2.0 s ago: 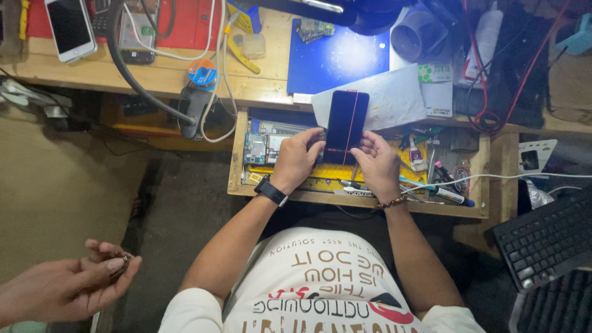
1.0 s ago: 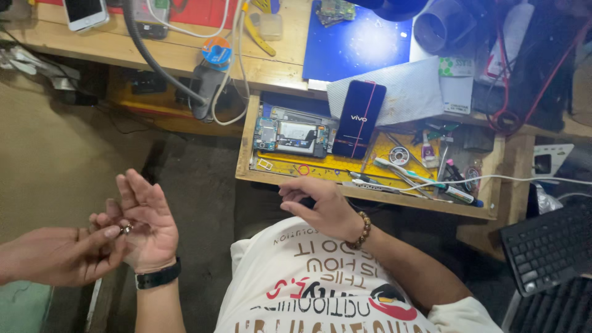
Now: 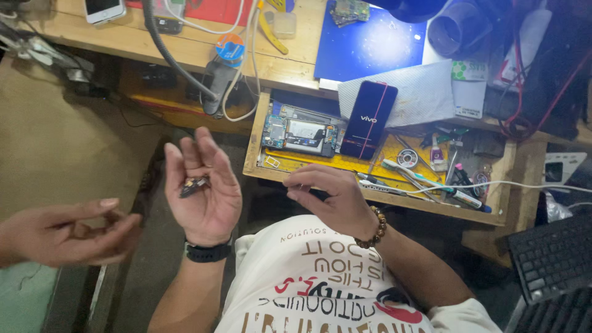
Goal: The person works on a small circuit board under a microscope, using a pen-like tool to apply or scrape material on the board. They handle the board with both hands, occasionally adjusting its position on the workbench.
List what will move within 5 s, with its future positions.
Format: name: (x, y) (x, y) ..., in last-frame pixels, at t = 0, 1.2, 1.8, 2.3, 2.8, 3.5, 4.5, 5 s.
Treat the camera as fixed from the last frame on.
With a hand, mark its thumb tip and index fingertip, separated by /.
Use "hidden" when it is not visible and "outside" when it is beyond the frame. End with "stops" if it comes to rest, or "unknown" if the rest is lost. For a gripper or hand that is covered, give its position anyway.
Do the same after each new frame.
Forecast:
small circuit board: (194, 186) (384, 42) (381, 43) (384, 41) (383, 40) (381, 40) (378, 42) (377, 44)
left hand: (165, 148)/(182, 145) (367, 58)/(374, 35) (364, 50)/(365, 39) (364, 52)/(364, 45) (364, 54)/(366, 40) (364, 57)/(365, 44) (363, 59)/(361, 49) (361, 58)/(363, 52)
right hand: (292, 194)/(290, 183) (384, 62)/(383, 59) (390, 60)/(390, 55) (383, 60)/(388, 52) (383, 61)/(391, 51) (383, 61)/(386, 51) (382, 60)/(386, 50) (382, 62)/(383, 55)

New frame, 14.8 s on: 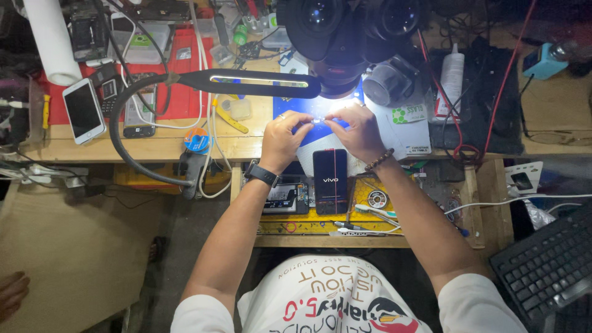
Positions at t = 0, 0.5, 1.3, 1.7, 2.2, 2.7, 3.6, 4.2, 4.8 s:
small circuit board: (319, 120) (301, 130) (287, 139) (287, 140) (296, 142) (321, 113) (324, 110) stops
left hand: (311, 126)/(310, 119) (298, 133)/(300, 126) (288, 147)/(290, 137) (287, 148)/(288, 137) (291, 147)/(290, 137) (286, 100)/(287, 96) (297, 41)/(298, 39) (281, 64)/(281, 62) (286, 77)/(292, 75)
right hand: (327, 121)/(331, 117) (305, 139)/(305, 126) (302, 164)/(285, 142) (300, 162)/(285, 142) (303, 144)/(306, 140) (331, 112)/(331, 107) stops

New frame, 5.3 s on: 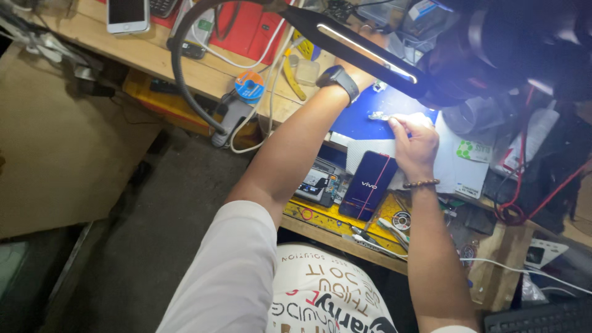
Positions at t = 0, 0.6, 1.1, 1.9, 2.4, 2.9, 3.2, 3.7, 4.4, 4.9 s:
small circuit board: (380, 117) (366, 123) (330, 132) (293, 143) (234, 146) (154, 164) hidden hidden hidden hidden
left hand: (384, 51)/(379, 42) (359, 128)/(361, 119) (323, 136)/(326, 127) (290, 147)/(290, 134) (228, 152)/(222, 141) (152, 171)/(143, 161) (44, 178)/(56, 179) outside/(6, 182) outside (318, 215)/(315, 213)
right hand: (391, 121)/(392, 117) (374, 126)/(376, 124) (332, 152)/(330, 136) (352, 217)/(354, 210) (384, 238)/(386, 233) (380, 240)/(383, 237) (378, 241)/(382, 237) stops

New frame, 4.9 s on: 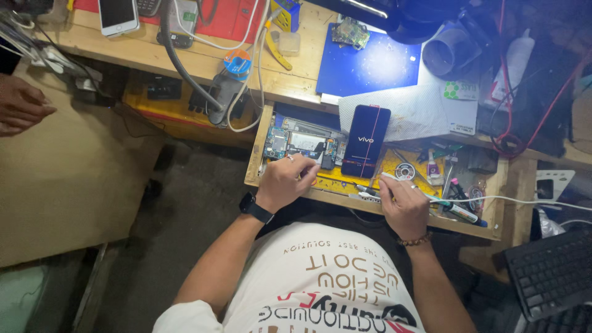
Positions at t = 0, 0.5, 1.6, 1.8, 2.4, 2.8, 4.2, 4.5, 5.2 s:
purple banknotes: hidden hidden hidden hidden hidden (226, 190) (306, 170) (353, 204) (407, 259)
left hand: (318, 166)/(315, 165) (321, 182)/(312, 185) (325, 182)/(310, 187) (325, 182)/(309, 188) (325, 181)/(309, 187) (321, 176)/(307, 179) (307, 184)/(305, 175) (346, 199)/(352, 189) (376, 204)/(386, 197)
right hand: (382, 182)/(383, 176) (384, 182)/(387, 178) (383, 185)/(386, 180) (384, 184)/(387, 180) (384, 184)/(387, 180) (351, 190)/(346, 174) (320, 177)/(316, 172) (355, 203)/(355, 190) (401, 259)/(407, 256)

